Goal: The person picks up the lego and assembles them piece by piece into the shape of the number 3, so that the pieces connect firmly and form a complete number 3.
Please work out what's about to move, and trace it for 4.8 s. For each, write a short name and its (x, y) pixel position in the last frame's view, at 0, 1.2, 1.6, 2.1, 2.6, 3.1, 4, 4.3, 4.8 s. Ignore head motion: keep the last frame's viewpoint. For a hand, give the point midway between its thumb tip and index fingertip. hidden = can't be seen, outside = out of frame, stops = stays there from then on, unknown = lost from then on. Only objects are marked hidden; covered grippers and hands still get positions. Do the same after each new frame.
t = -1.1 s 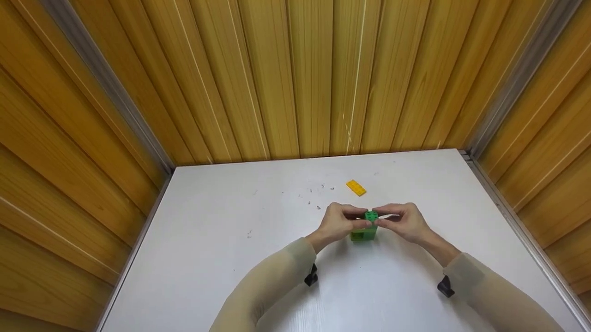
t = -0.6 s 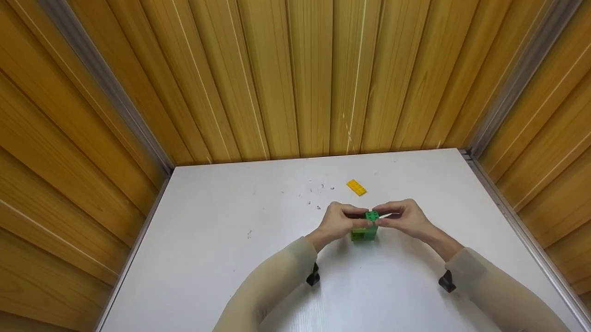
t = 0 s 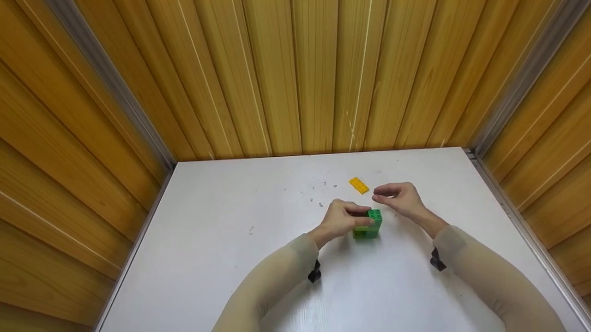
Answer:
yellow flat lego plate: (359, 185) (359, 184) (359, 185) (361, 187) (364, 188) (365, 191) (371, 190) (373, 194) (371, 202)
left hand: (377, 217) (378, 218) (378, 219) (378, 218) (378, 219) (378, 218) (378, 216) (378, 216) (371, 206)
right hand: (378, 197) (368, 191) (369, 193) (371, 193) (376, 193) (377, 196) (384, 195) (386, 198) (385, 205)

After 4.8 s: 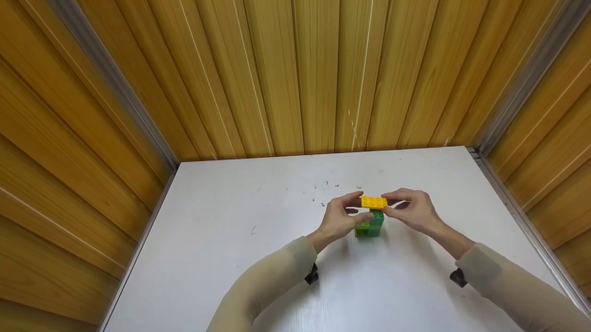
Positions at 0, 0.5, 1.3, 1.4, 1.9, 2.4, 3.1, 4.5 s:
yellow flat lego plate: (373, 202) (369, 209) (371, 211) (371, 211) (370, 213) (369, 213) (370, 210) (361, 193)
left hand: (374, 206) (374, 209) (375, 213) (376, 213) (374, 215) (374, 214) (370, 212) (358, 204)
right hand: (387, 205) (383, 212) (383, 214) (384, 214) (382, 216) (382, 216) (383, 214) (377, 203)

